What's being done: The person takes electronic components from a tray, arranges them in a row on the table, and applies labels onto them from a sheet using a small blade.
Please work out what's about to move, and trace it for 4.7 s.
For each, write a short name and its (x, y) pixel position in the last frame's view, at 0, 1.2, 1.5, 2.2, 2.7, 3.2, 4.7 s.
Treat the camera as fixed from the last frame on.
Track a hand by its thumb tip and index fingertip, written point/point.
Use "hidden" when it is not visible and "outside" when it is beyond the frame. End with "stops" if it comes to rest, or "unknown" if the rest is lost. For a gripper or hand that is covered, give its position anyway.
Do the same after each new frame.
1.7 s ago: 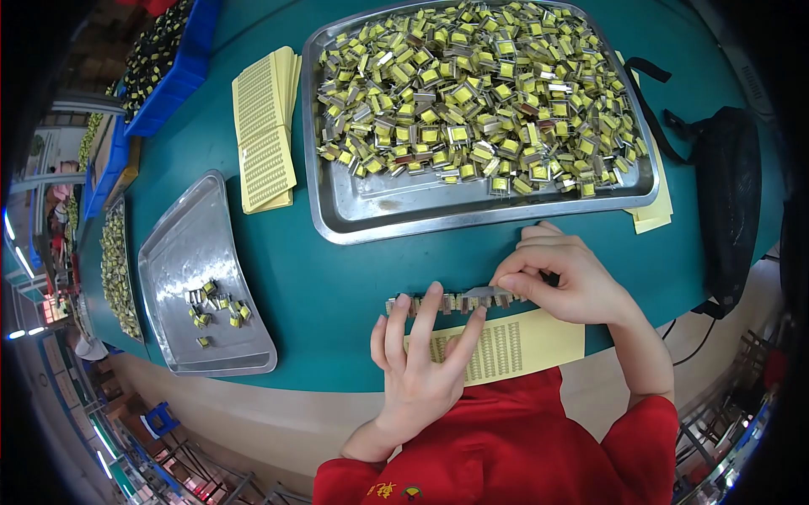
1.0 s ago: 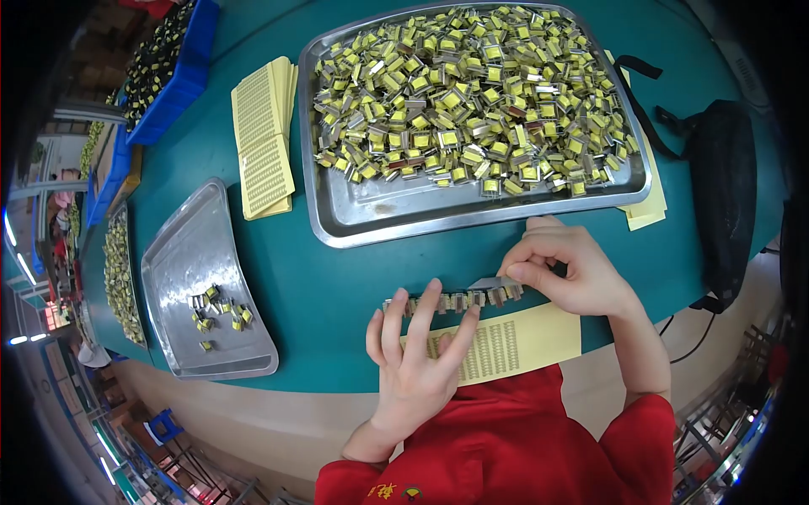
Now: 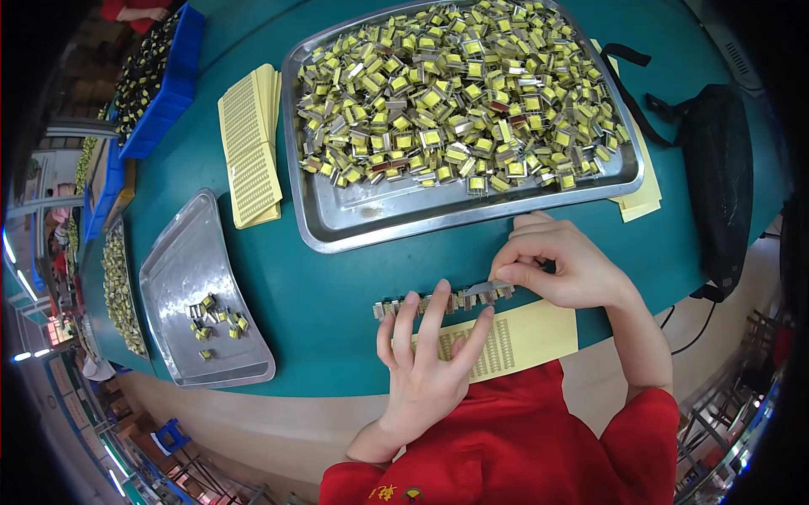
small metal blade: (479, 288) (500, 283) (520, 281) (519, 288) (534, 276) (531, 279) (532, 271)
left hand: (447, 348)/(486, 315) (452, 346)/(488, 309) (484, 319)/(485, 293) (483, 313)/(490, 297) (484, 313)/(487, 290) (484, 322)/(494, 302) (413, 334)/(400, 296)
right hand: (502, 278)/(502, 275) (519, 270)/(514, 266) (537, 268)/(534, 266) (532, 274)/(531, 274) (548, 264)/(545, 262) (545, 267)/(542, 264) (561, 276)/(547, 259)

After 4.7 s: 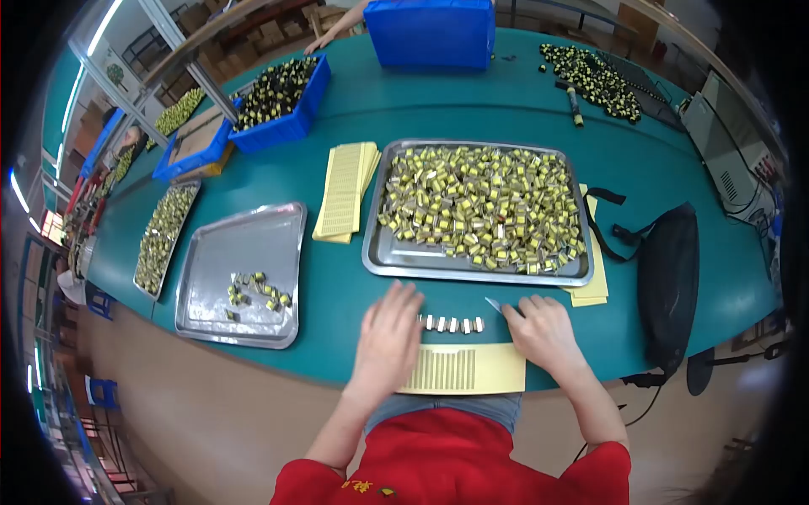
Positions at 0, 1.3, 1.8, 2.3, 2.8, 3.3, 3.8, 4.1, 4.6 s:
left hand: (416, 328)/(418, 298) (405, 346)/(404, 311) unknown
right hand: (518, 326)/(510, 312) (425, 337)/(407, 294) (424, 330)/(420, 310) unknown

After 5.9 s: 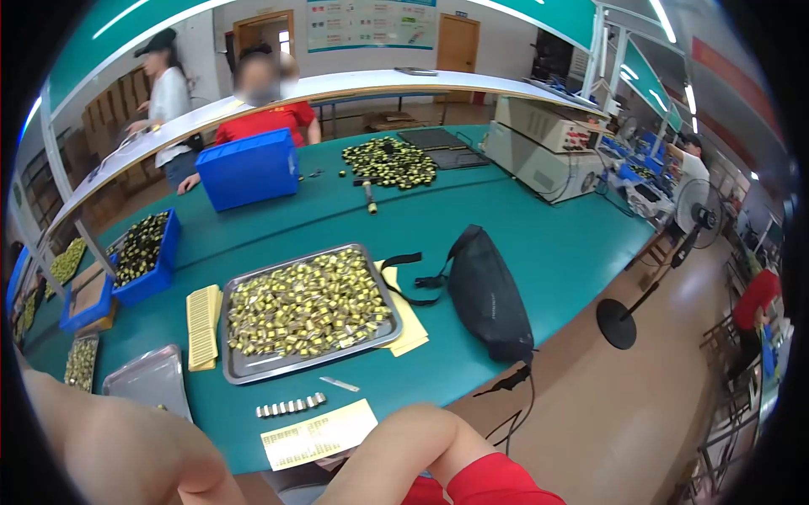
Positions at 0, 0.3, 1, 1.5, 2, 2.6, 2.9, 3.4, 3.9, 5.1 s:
right hand: (169, 454)/(148, 431) (183, 440)/(166, 417) (211, 435)/(194, 404) unknown

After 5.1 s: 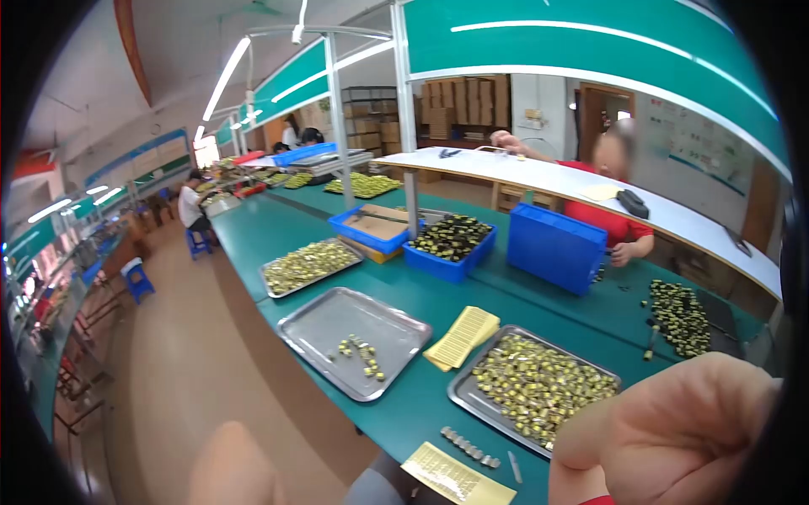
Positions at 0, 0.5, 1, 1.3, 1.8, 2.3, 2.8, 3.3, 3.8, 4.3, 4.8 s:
row of small electronic components: (470, 448) (470, 448) (470, 448) (470, 448) (460, 438) (474, 449) (475, 449) (469, 432) (389, 353) (370, 349) (370, 349)
left hand: (265, 458)/(271, 434) outside unknown

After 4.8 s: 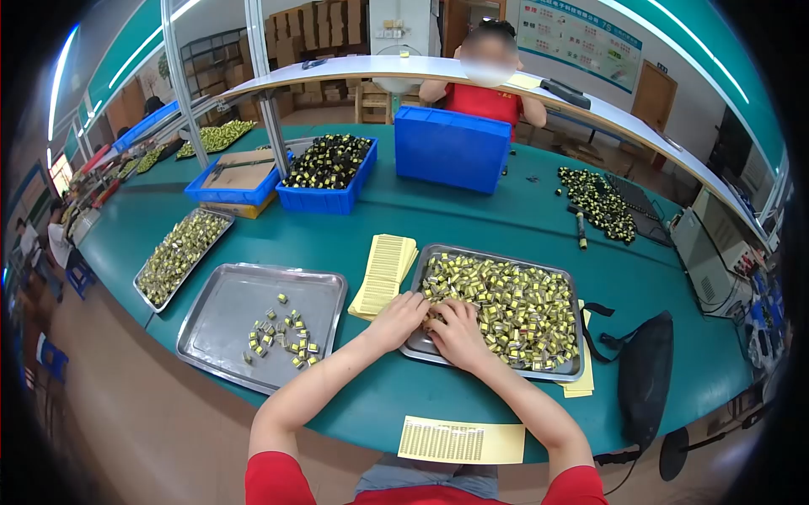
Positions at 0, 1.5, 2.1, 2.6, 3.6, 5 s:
small yellow and silver component: hidden (431, 397) (417, 407) (415, 408) (414, 407) hidden
left hand: (415, 316)/(428, 303) (401, 397)/(406, 382) (399, 407)/(407, 390) (403, 410)/(411, 390) (424, 339)/(434, 327) (418, 401)/(423, 384)
right hand: (430, 334)/(428, 323) (426, 402)/(422, 387) (419, 413)/(417, 395) (416, 415)/(414, 396) (456, 332)/(459, 322) (444, 406)/(446, 392)

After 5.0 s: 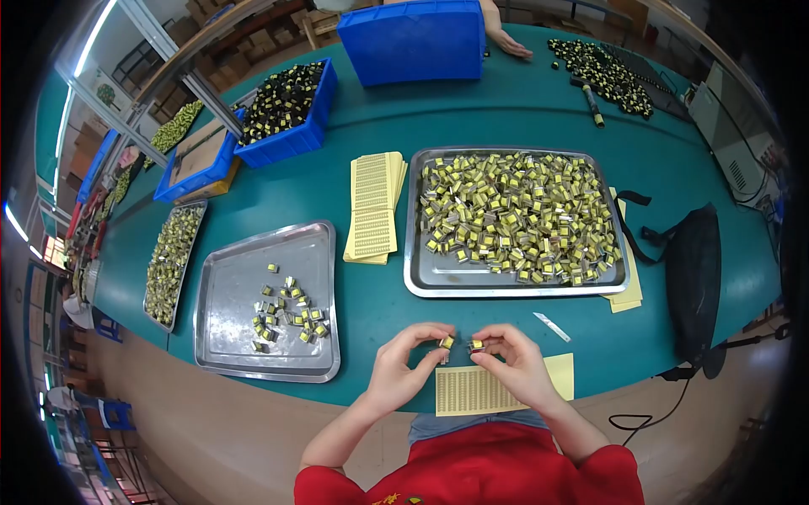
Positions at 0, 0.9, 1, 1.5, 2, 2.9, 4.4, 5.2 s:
small yellow and silver component: (446, 342) (455, 356) stops
small yellow and silver component: (477, 345) (470, 356) stops
small yellow and silver component: hidden hidden hidden hidden hidden (465, 326) (478, 357) (478, 354)
small yellow and silver component: hidden hidden hidden hidden hidden (493, 332) (490, 358) (490, 356)
left hand: (443, 355)/(444, 336) (456, 368)/(459, 341) (454, 369)/(457, 341) (441, 367)/(445, 347) (438, 275)/(435, 257) (464, 336)/(471, 309) (475, 368)/(480, 345) (436, 257)/(434, 240)
right hand: (474, 357)/(474, 338) (474, 367)/(468, 340) (471, 368)/(465, 340) (458, 370)/(456, 347) (473, 268)/(471, 257) (497, 345)/(493, 323) (493, 370)/(494, 351) (468, 244)/(460, 225)

